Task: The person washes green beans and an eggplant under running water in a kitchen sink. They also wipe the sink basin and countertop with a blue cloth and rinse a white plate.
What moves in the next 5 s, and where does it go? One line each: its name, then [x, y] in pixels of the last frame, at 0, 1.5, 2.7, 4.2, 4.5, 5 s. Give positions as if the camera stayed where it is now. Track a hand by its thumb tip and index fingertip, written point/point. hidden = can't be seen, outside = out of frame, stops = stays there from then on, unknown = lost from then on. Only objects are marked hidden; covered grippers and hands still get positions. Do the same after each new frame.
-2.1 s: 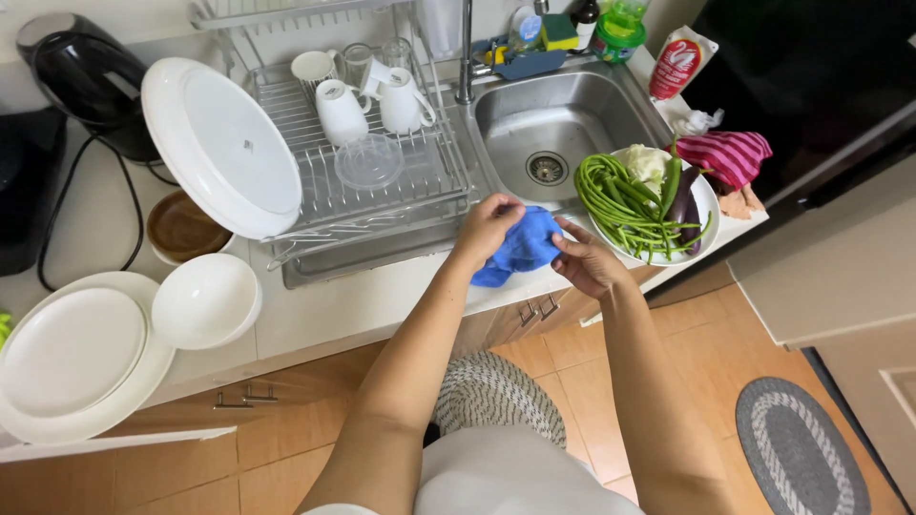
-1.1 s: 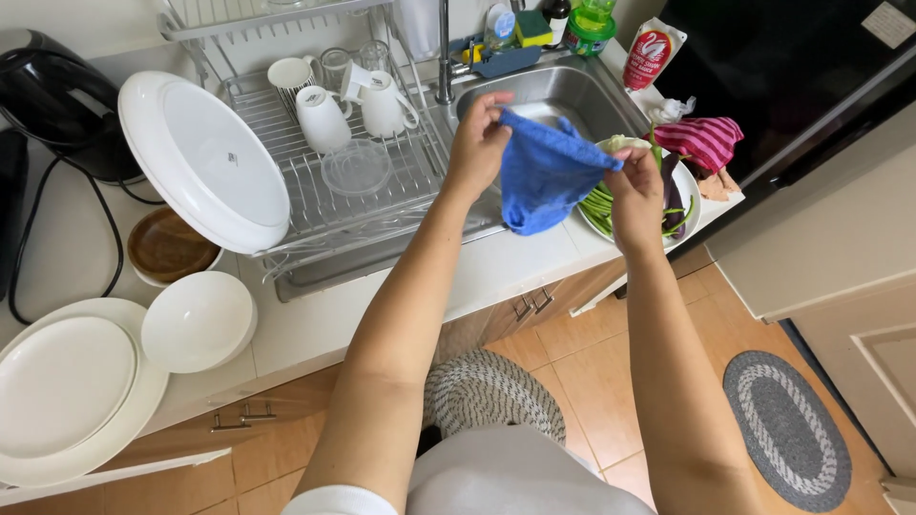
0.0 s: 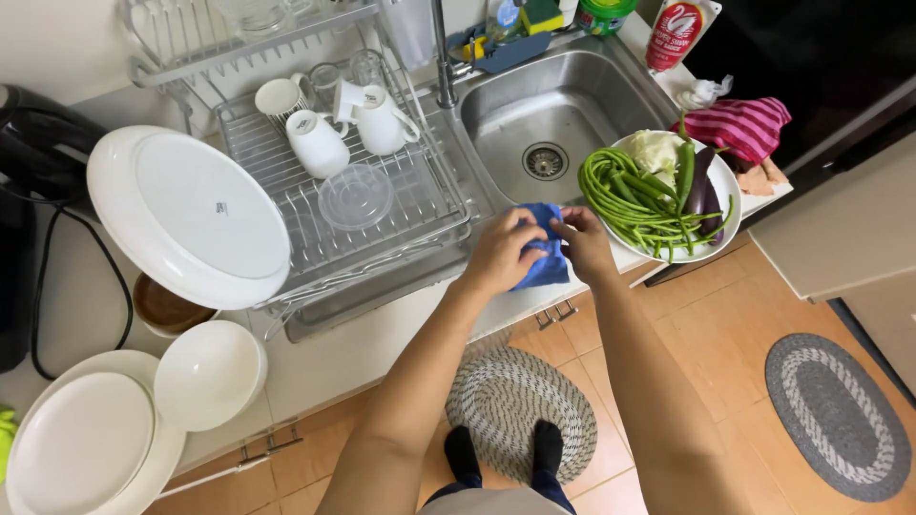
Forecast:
blue cloth: [542, 250] [558, 264] [480, 268] [346, 325] [337, 337] [331, 340]
left hand: [545, 253]/[542, 240] [531, 253]/[538, 242] [499, 290]/[499, 265] [345, 384]/[334, 351] [357, 384]/[348, 357] [474, 318]/[476, 313]
right hand: [556, 220]/[563, 215] [578, 246]/[590, 228] [529, 294]/[509, 270] [364, 364]/[338, 353] [360, 350]/[355, 339] [481, 279]/[483, 275]

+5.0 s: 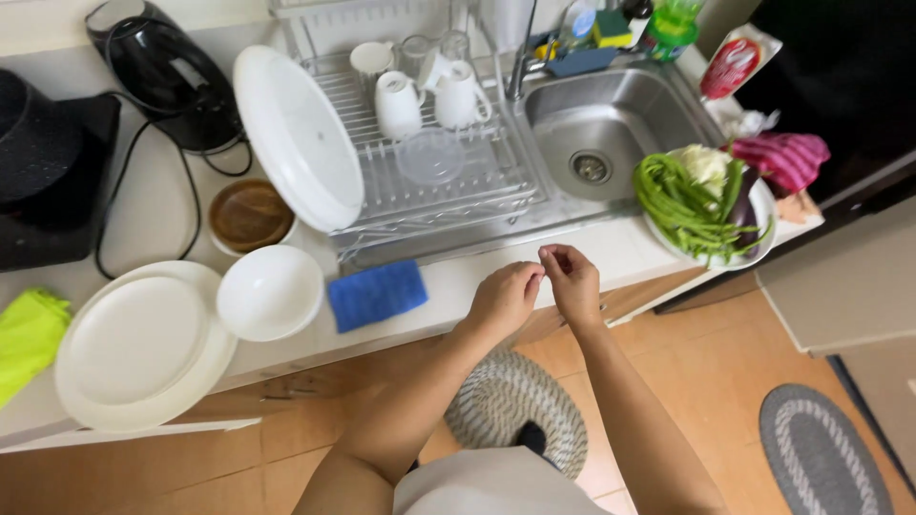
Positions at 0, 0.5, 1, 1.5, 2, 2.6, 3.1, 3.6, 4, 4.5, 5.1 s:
left hand: [538, 279]/[539, 276] [615, 226]/[614, 215] [630, 146]/[629, 138] [614, 115]/[618, 105] [612, 56]/[609, 54] outside outside outside outside outside outside
right hand: [544, 251]/[543, 249] [627, 217]/[620, 203] [624, 166]/[617, 155] [601, 130]/[593, 127] [611, 73]/[600, 77] outside outside outside outside outside outside

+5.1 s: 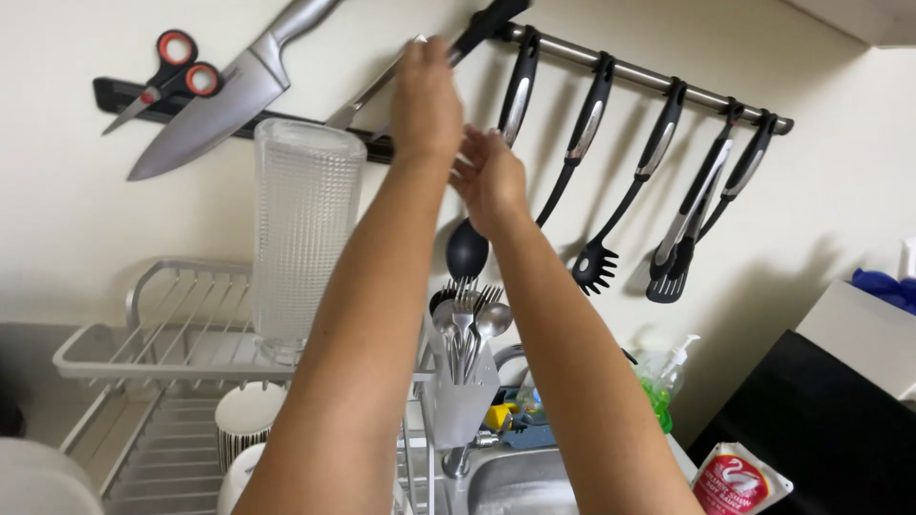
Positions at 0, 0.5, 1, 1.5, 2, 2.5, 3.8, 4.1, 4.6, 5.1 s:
black-handled knife: [464, 42] [577, 170] [757, 408] [692, 512] outside outside [554, 470] [579, 445] [551, 486] [532, 497]
chrome faucet handle: [494, 425] [494, 425] [494, 425] [494, 425] [494, 425] [502, 416] [515, 428] [515, 428] [515, 428] [493, 418]
left hand: [442, 74]/[441, 50] [541, 182]/[559, 149] [695, 377]/[681, 352] outside outside outside [556, 470]/[559, 481] [568, 435]/[569, 437] [540, 504]/[538, 497] [523, 511]/[522, 505]
right hand: [490, 134]/[459, 131] [658, 181]/[592, 175] [768, 442]/[723, 413] outside [556, 494]/[549, 503] [510, 401]/[505, 387] [561, 454]/[547, 450] [585, 423]/[583, 422] [545, 420]/[539, 417] [497, 396]/[492, 380]

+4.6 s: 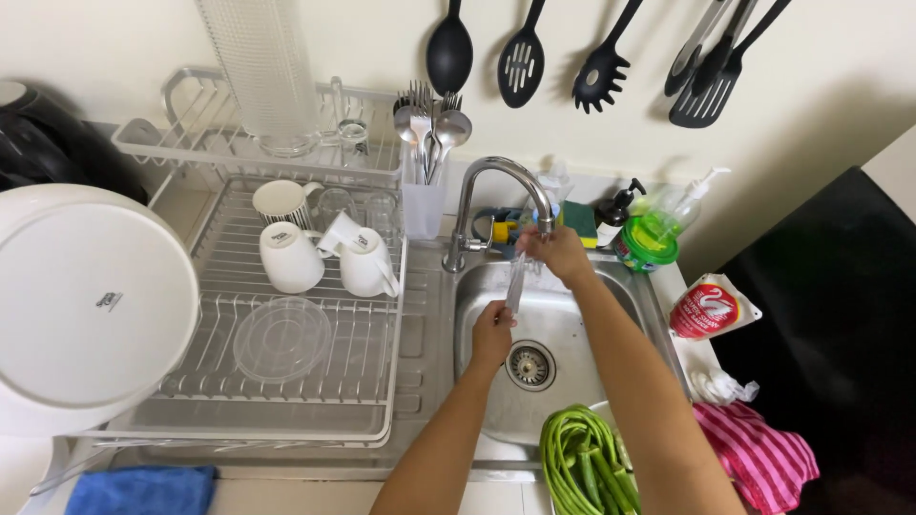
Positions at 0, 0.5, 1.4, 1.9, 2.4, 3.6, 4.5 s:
black-handled knife: [514, 296] [501, 306] [525, 366] [549, 406] [518, 406] [396, 479] [381, 463]
small green okra pod: hidden hidden hidden hidden [528, 450] [410, 511] [389, 502]
left hand: [509, 312]/[511, 307] [499, 316]/[500, 312] [515, 391]/[512, 380] [550, 423]/[547, 412] [516, 437]/[500, 438] outside/[361, 498] outside/[345, 496]
right hand: [521, 242]/[520, 240] [490, 221]/[491, 207] [552, 382]/[561, 378] [610, 467]/[622, 453] [518, 467]/[527, 443] outside/[414, 499] [383, 513]/[385, 497]

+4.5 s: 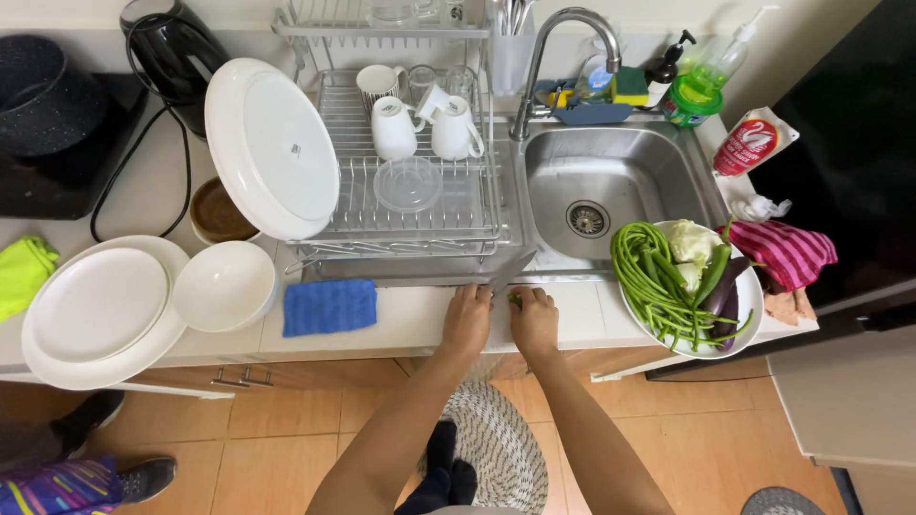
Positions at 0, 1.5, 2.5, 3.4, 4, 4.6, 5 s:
black-handled knife: [507, 273] [478, 296] stops
small green okra pod: [515, 299] [531, 309] stops
small white plate: [97, 303] [97, 303] [133, 336] [127, 347] [389, 381] [589, 252] [622, 185]
left hand: [488, 304]/[488, 290] [248, 310]/[252, 304] [120, 285]/[131, 289] [71, 285]/[81, 285] [303, 332]/[317, 319] [529, 221]/[543, 209] [583, 181]/[583, 163]
right hand: [514, 303]/[514, 293] [269, 339]/[275, 327] [144, 345]/[167, 338] [151, 369]/[179, 361] [432, 422]/[445, 414] [654, 262]/[661, 263] [693, 177]/[698, 175]

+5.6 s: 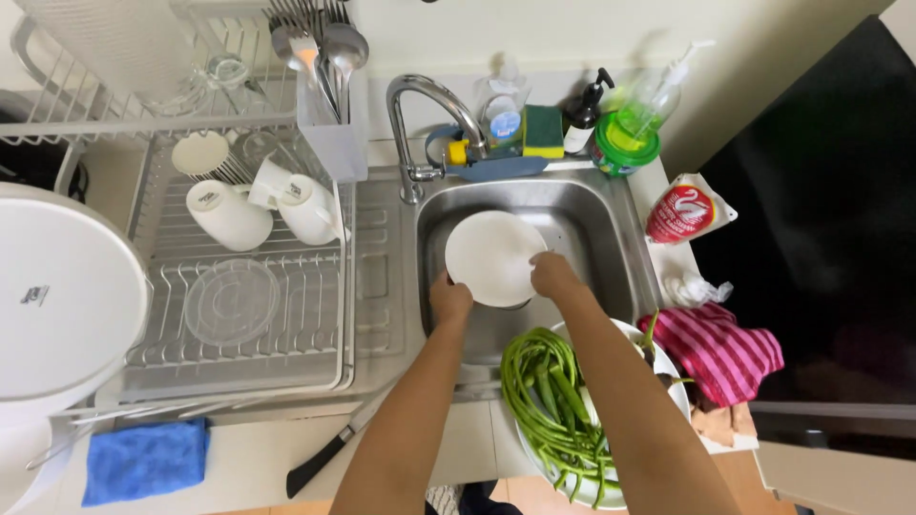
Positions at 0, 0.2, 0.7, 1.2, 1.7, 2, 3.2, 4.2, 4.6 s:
black-handled knife: [343, 436] [343, 436] [343, 436] [361, 427] [380, 418] [390, 402] [392, 355] [585, 363] [577, 429]
small green okra pod: [414, 451] [414, 451] [414, 451] [414, 451] [412, 430] [432, 418] [438, 363] [596, 368] hidden
left hand: [457, 282]/[460, 264] [463, 287]/[464, 272] [456, 288]/[452, 273] [490, 272]/[490, 260] [399, 433]/[390, 423] [371, 448]/[359, 417] [381, 410]/[389, 371] [577, 402]/[583, 378] [524, 281]/[529, 280]
right hand: [535, 269]/[532, 260] [531, 279]/[521, 273] [523, 281]/[517, 279] [524, 315]/[517, 310] [415, 445]/[425, 425] [429, 433]/[433, 418] [427, 376]/[446, 353] [595, 383]/[604, 358] [550, 317]/[551, 304]

